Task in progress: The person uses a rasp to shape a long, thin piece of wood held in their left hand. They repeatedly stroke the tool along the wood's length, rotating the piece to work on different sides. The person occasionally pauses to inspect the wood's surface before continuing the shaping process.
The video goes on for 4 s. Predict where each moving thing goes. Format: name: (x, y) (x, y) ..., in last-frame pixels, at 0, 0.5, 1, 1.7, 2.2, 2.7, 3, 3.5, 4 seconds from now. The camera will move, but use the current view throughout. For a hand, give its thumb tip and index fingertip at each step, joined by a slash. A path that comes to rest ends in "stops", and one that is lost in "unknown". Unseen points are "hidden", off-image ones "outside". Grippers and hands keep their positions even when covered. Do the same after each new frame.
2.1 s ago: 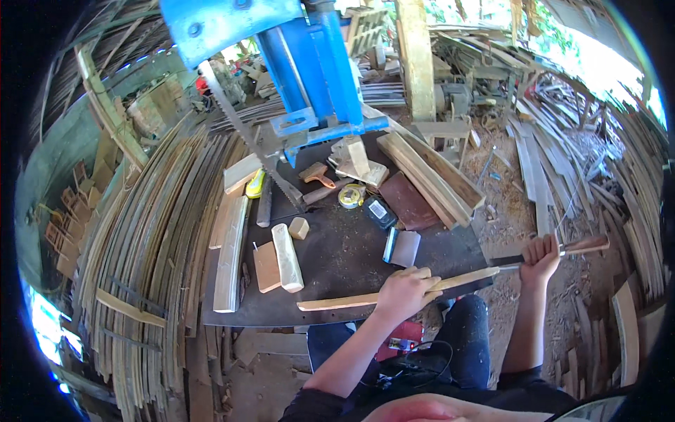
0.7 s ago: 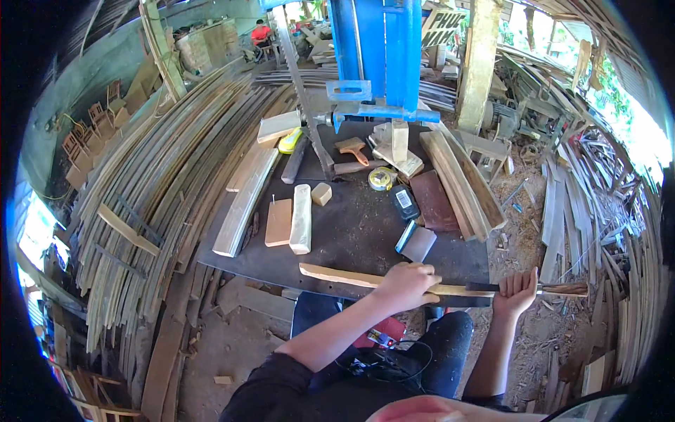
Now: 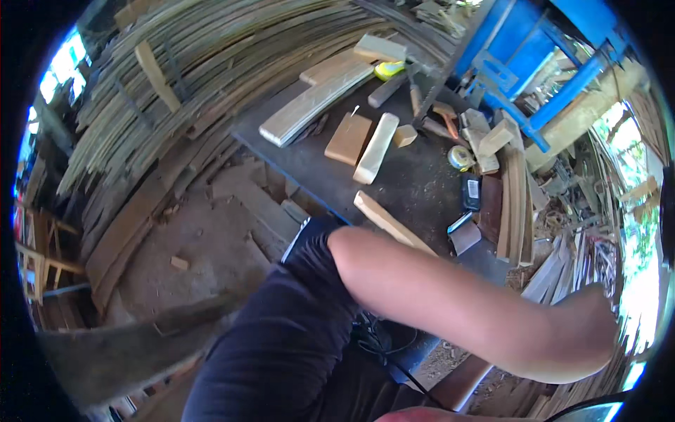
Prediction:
long thin wooden strip: (430, 251) (440, 267) (441, 278) (448, 286) (447, 286) (456, 290) (440, 275) (442, 273) (434, 265)
wooden-handled rasp: (522, 340) (522, 337) (525, 335) (522, 340) (521, 344) (526, 340) (514, 316) (523, 322) (521, 321)
left hand: (567, 342)/(560, 335) (387, 224)/(392, 200) (394, 238)/(394, 223) (412, 259)/(404, 243) (412, 259)/(406, 244) (416, 260)/(409, 243) (410, 257)/(405, 240) (406, 252)/(402, 233) (402, 250)/(398, 230)
right hand: (537, 323)/(527, 330) (535, 324)/(522, 332) (536, 322)/(524, 330) (531, 325)/(518, 333) (531, 329)/(521, 336) (536, 327)/(524, 334) (530, 301)/(515, 312) (536, 311)/(521, 317) (533, 310)/(518, 317)

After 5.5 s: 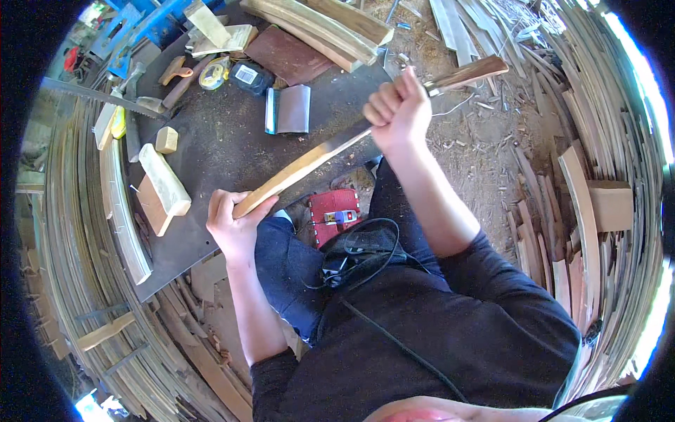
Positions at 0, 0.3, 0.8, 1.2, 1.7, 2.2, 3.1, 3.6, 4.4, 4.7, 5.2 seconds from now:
long thin wooden strip: (319, 156) (328, 150) (321, 154) (314, 159) (300, 165) (296, 173) (322, 139) (347, 129) (311, 168) stops
wooden-handled rasp: (420, 97) (463, 91) (437, 96) (405, 99) (373, 111) (339, 120) (494, 89) (483, 52) (467, 77) (466, 86) (465, 91)
left hand: (272, 198)/(245, 200) (275, 198)/(248, 200) (275, 198)/(251, 199) (276, 196)/(251, 198) (268, 208)/(248, 195) (266, 208)/(237, 187) (235, 232)/(244, 205) (260, 194)/(269, 173) (314, 179)/(302, 161) stops
right hand: (417, 65)/(414, 97) (450, 64)/(447, 92) (432, 65)/(423, 94) (402, 62)/(390, 97) (368, 76)/(367, 113) (335, 81)/(333, 127) (482, 61)/(478, 87) (484, 29)/(482, 53) (462, 58)/(462, 79) (464, 66)/(460, 87) (462, 72)/(454, 94)

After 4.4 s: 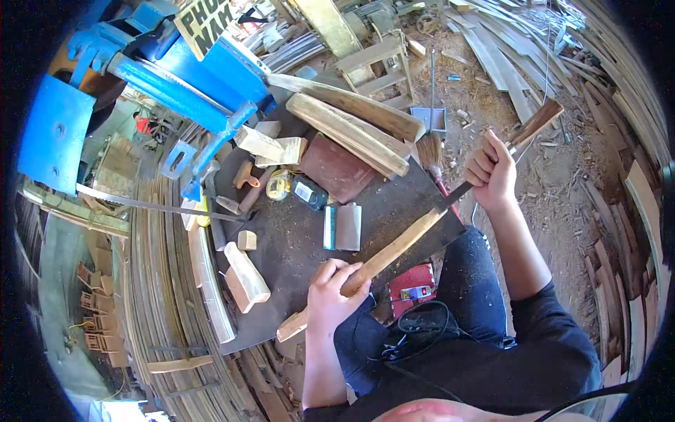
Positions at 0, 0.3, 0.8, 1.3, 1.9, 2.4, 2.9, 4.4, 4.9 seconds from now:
wooden-handled rasp: (501, 155) (502, 166) (501, 172) (503, 167) (493, 163) (471, 170) (478, 168) (464, 174) (475, 168)
right hand: (492, 133)/(496, 160) (496, 143)/(496, 169) (495, 151)/(491, 179) (496, 143)/(493, 171) (485, 139)/(485, 167) (464, 144)/(464, 176) (473, 141)/(470, 176) (463, 146)/(463, 180) (464, 141)/(465, 178)

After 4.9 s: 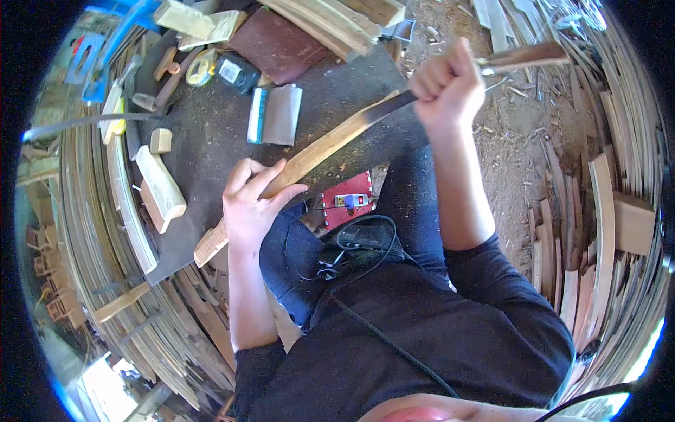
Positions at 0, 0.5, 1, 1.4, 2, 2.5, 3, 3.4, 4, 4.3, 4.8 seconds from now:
wooden-handled rasp: (466, 73) (450, 77) (420, 89) (419, 85) (419, 88) (420, 87) (421, 87) (420, 87) (420, 87) (421, 87) hidden
right hand: (460, 38)/(451, 79) (446, 43)/(435, 82) (412, 59)/(408, 98) (407, 60)/(403, 93) stops

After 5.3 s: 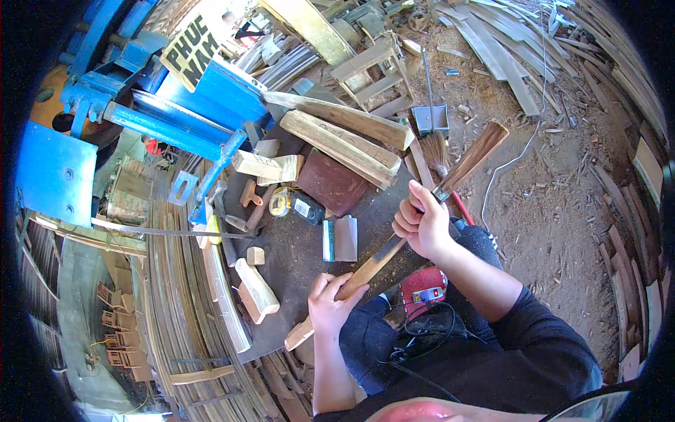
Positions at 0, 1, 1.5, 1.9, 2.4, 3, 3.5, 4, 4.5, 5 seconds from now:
long thin wooden strip: (353, 284) (353, 284) (365, 276) (354, 287) (353, 285) (379, 271) (386, 263) (385, 262) stops
wooden-handled rasp: hidden (434, 196) (495, 148) (504, 156) (484, 163) (481, 176) (462, 185) (486, 173) (487, 184) (448, 210)
left hand: (363, 288)/(348, 277) (296, 330)/(301, 335) (315, 330)/(297, 323) (317, 328)/(299, 324) (307, 314)/(309, 319) (320, 301)/(321, 313) stops

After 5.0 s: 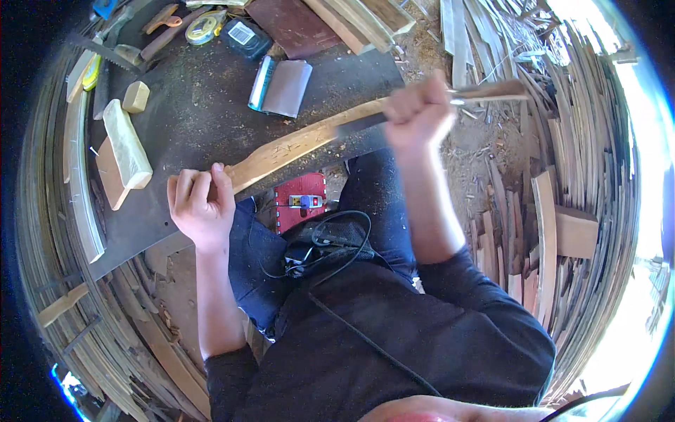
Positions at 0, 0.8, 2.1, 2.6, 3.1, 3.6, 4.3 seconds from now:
long thin wooden strip: (333, 127) (329, 128) (321, 123) (319, 122) (316, 129) (305, 136) (282, 151)
wooden-handled rasp: (437, 104) (466, 97) (438, 96) (409, 100) (376, 97) (353, 94) (329, 103)
left hand: (216, 165)/(215, 183) (219, 164)/(217, 183) (215, 164)/(213, 181) (217, 161)/(216, 179) (218, 163)/(217, 178) (220, 163)/(216, 179) (216, 210)/(198, 191)
right hand: (436, 72)/(430, 104) (464, 70)/(456, 97) (438, 62)/(427, 94) (407, 64)/(397, 102) (377, 56)/(364, 94) (356, 55)/(346, 96) (329, 61)/(325, 105)

